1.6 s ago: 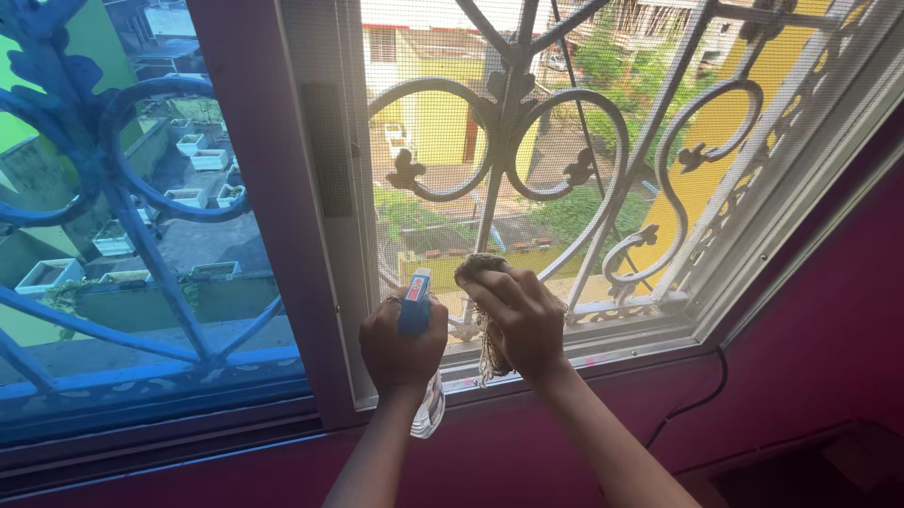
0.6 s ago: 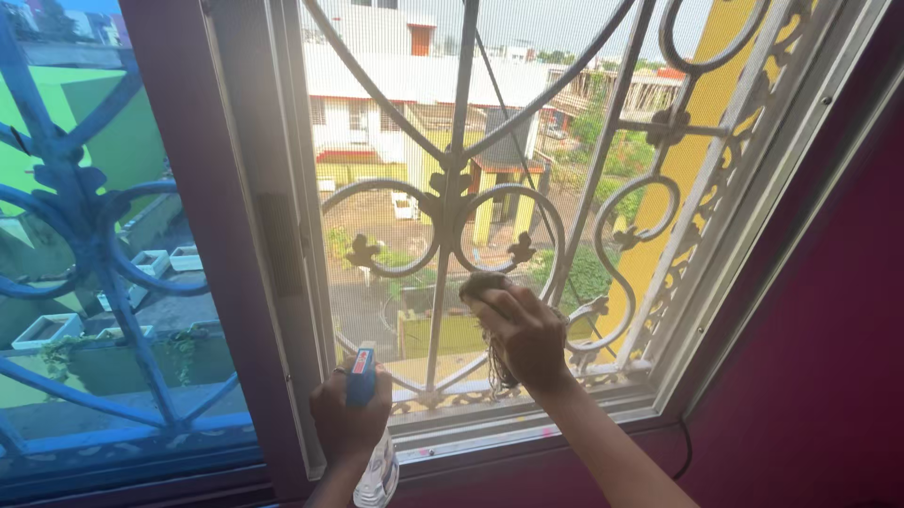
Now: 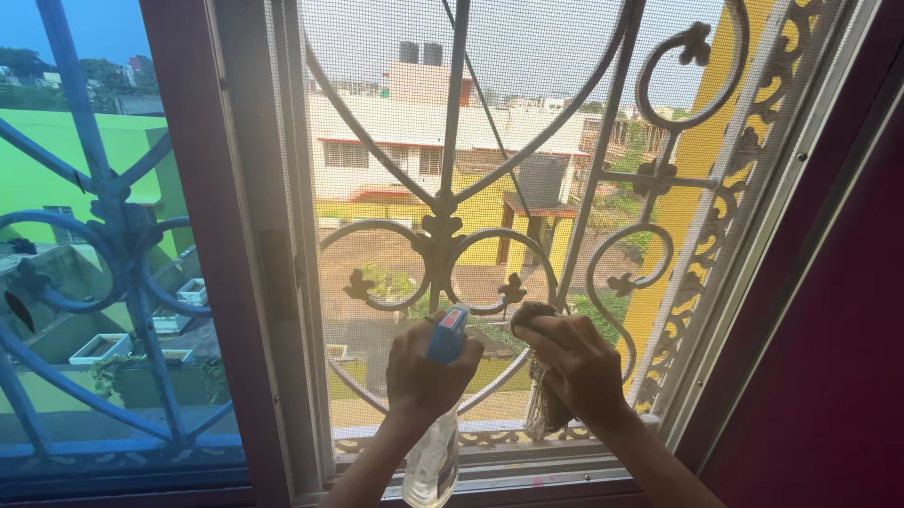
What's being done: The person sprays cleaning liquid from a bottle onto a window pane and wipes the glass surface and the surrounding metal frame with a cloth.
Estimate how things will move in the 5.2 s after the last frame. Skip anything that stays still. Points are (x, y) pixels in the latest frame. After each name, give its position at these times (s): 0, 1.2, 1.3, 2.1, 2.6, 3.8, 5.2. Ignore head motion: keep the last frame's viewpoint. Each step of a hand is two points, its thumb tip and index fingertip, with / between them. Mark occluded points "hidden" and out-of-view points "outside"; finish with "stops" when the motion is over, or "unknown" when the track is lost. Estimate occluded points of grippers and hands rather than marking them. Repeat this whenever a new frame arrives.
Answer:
clear spray bottle with blue trigger head: (445, 344) (415, 321) (415, 324) (413, 323) (466, 316) (434, 294) (414, 417)
frayed grey-brown cleaning cloth: (541, 367) (501, 297) (520, 296) (462, 282) (582, 267) (524, 300) (499, 339)
left hand: (470, 341)/(454, 338) (442, 313)/(431, 320) (446, 320)/(432, 315) (442, 314)/(429, 313) (492, 306)/(474, 291) (463, 290)/(450, 291) (431, 398)/(421, 390)
right hand: (545, 359)/(521, 330) (503, 285)/(487, 252) (535, 280)/(517, 243) (472, 265)/(452, 227) (602, 257)/(582, 215) (531, 296)/(512, 255) (502, 333)/(483, 308)

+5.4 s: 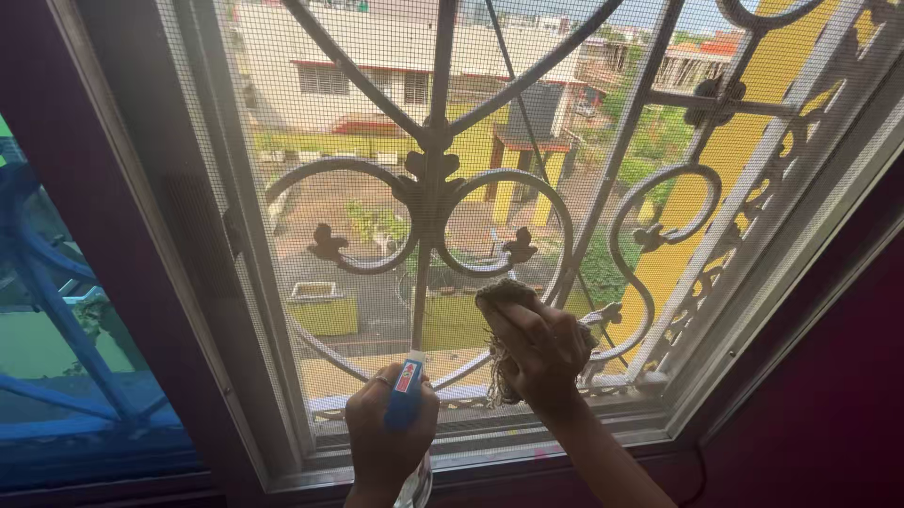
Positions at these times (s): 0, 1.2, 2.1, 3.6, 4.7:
clear spray bottle with blue trigger head: (403, 406) (598, 275) (531, 183) (521, 180) (523, 180)
frayed grey-brown cleaning cloth: (506, 336) (732, 263) (686, 151) (665, 159) (705, 190)
left hand: (423, 383)/(419, 379) (624, 280)/(605, 288) (569, 186)/(568, 180) (564, 179)/(560, 158) (562, 186)/(558, 188)
right hand: (505, 322)/(483, 303) (776, 239)/(757, 158) (696, 130)/(693, 64) (675, 141)/(686, 79) (707, 181)/(703, 127)

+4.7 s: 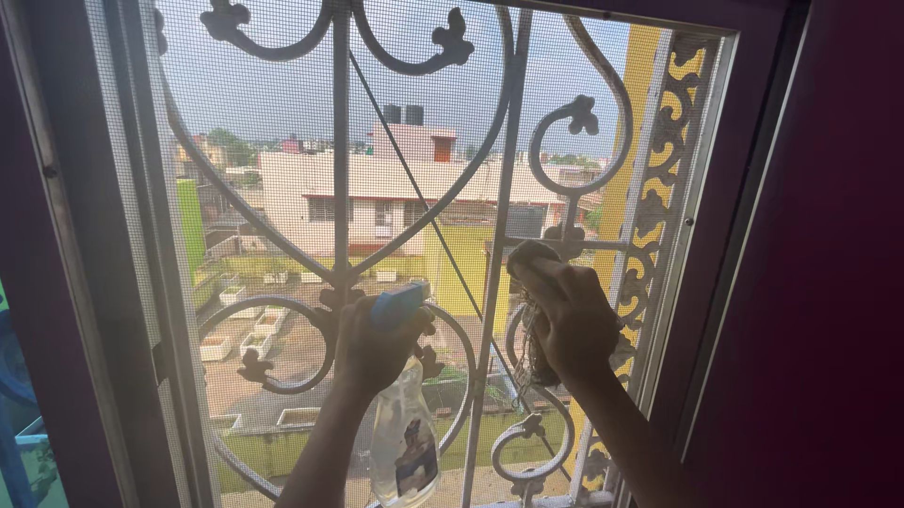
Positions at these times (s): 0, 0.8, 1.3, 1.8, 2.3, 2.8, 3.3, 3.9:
clear spray bottle with blue trigger head: (394, 308) (402, 310) (512, 340) (547, 348) (499, 319) (485, 315) stops
frayed grey-brown cleaning cloth: (535, 310) (544, 411) (633, 440) (694, 438) (597, 315) (575, 390) (597, 370) (602, 373)
left hand: (422, 311)/(426, 312) (430, 317)/(434, 295) (546, 356)/(523, 351) (565, 360)/(552, 362) (519, 327)/(508, 328) (514, 318)/(495, 326) stops
right hand: (542, 303)/(518, 265) (548, 400)/(520, 374) (643, 426)/(614, 398) (699, 407)/(675, 377) (606, 303)/(580, 260) (582, 394)/(556, 349) (603, 361)/(582, 327) (617, 365)/(596, 328)

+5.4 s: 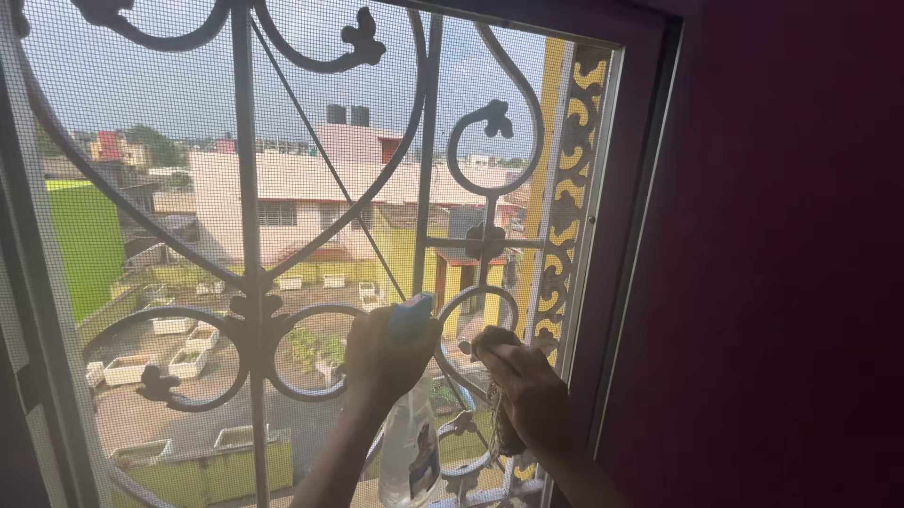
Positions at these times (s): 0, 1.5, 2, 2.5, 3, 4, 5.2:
clear spray bottle with blue trigger head: (407, 322) outside outside (429, 483) (428, 480) (432, 486) (434, 489)
frayed grey-brown cleaning cloth: (501, 389) (561, 498) (520, 433) (509, 486) outside (508, 507) outside
left hand: (433, 316)/(423, 320) outside (441, 487)/(437, 487) (445, 467)/(439, 469) (446, 467)/(435, 483) (450, 468)/(439, 480) (448, 474)/(440, 482)
right hand: (509, 380)/(483, 345) (570, 474)/(551, 443) (540, 421)/(516, 390) (517, 472)/(499, 450) (517, 481)/(497, 460) (518, 503)/(494, 479) outside

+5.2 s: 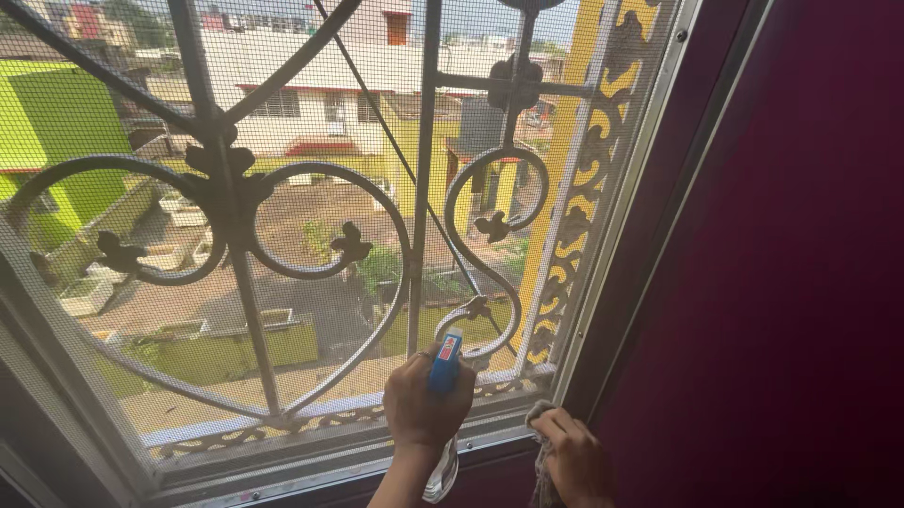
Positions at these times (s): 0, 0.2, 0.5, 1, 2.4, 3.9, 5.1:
clear spray bottle with blue trigger head: (444, 373) (457, 378) (504, 402) (454, 462) (400, 380) (343, 292) (307, 392)
frayed grey-brown cleaning cloth: (544, 449) (569, 474) (608, 460) (587, 421) (504, 449) (482, 201) (420, 293)
left hand: (460, 359)/(451, 366) (475, 366)/(465, 365) (515, 402)/(499, 392) (459, 474)/(454, 449) (417, 364)/(408, 361) (363, 289)/(339, 255) (323, 375)/(317, 374)
right hand: (554, 446)/(536, 423) (571, 467)/(559, 449) (629, 468)/(609, 434) (612, 416)/(593, 378) (518, 446)/(503, 423) (499, 182)/(490, 122) (436, 289)/(407, 238)

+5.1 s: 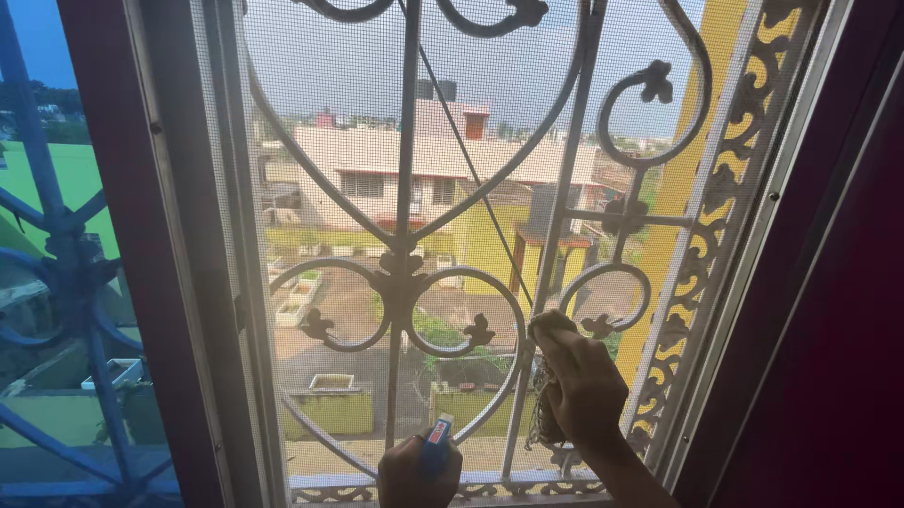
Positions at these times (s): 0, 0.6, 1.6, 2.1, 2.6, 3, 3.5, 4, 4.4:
frayed grey-brown cleaning cloth: (547, 378) (527, 371) (503, 464) (549, 342) (549, 432) (552, 484) (533, 366) (513, 447) (499, 481)
right hand: (558, 377)/(540, 331) (530, 360)/(508, 328) (491, 452)/(476, 437) (566, 332)/(541, 301) (545, 418)/(532, 407) (543, 466)/(529, 455) (547, 363)/(522, 328) (517, 436)/(495, 410) (511, 466)/(487, 434)

